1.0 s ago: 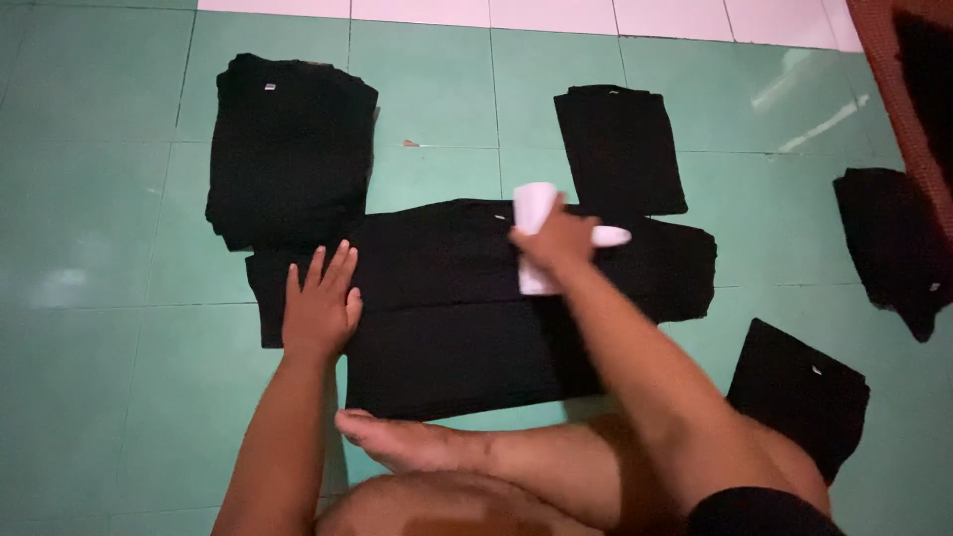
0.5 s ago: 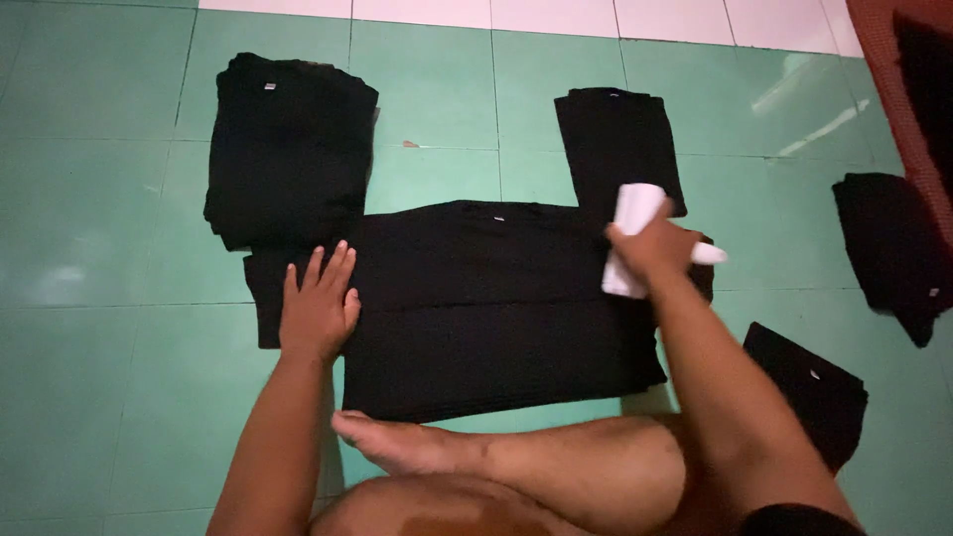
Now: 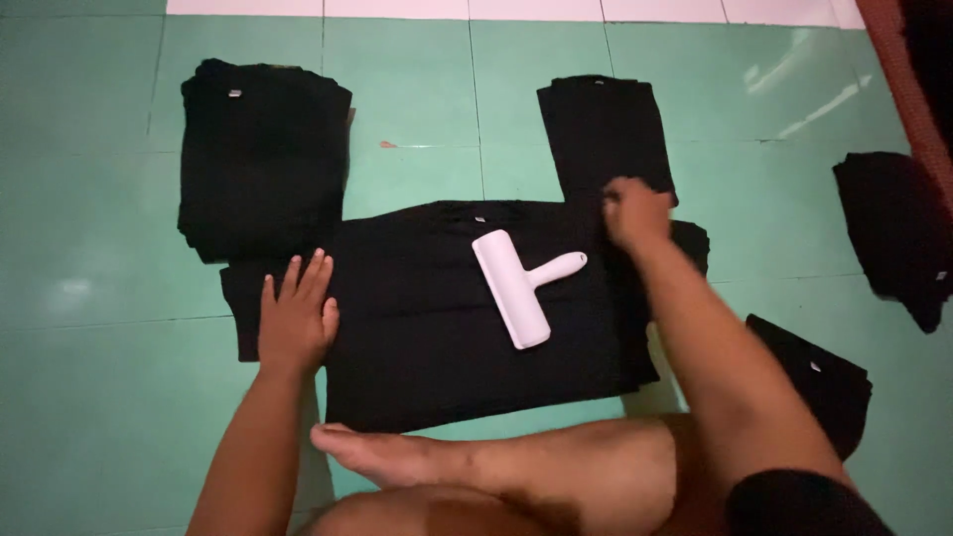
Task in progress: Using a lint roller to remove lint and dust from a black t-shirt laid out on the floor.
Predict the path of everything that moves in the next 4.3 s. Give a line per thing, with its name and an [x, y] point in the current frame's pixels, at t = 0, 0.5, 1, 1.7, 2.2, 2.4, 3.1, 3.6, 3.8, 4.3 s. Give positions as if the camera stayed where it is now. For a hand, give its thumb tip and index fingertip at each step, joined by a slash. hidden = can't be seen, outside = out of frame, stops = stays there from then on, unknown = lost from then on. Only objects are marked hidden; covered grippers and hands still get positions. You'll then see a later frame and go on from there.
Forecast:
white lint roller: [521, 284] [521, 284] [521, 284] [521, 284] [460, 264] [388, 276] [535, 247] [527, 250] [416, 268] [453, 260]
right hand: [609, 203]/[607, 195] [622, 199]/[620, 194] [617, 210]/[616, 198] [521, 197]/[530, 189] [423, 249]/[465, 224] [343, 261]/[389, 233] [497, 228]/[537, 211] [486, 231]/[533, 209] [371, 251]/[417, 228] [412, 245]/[450, 225]

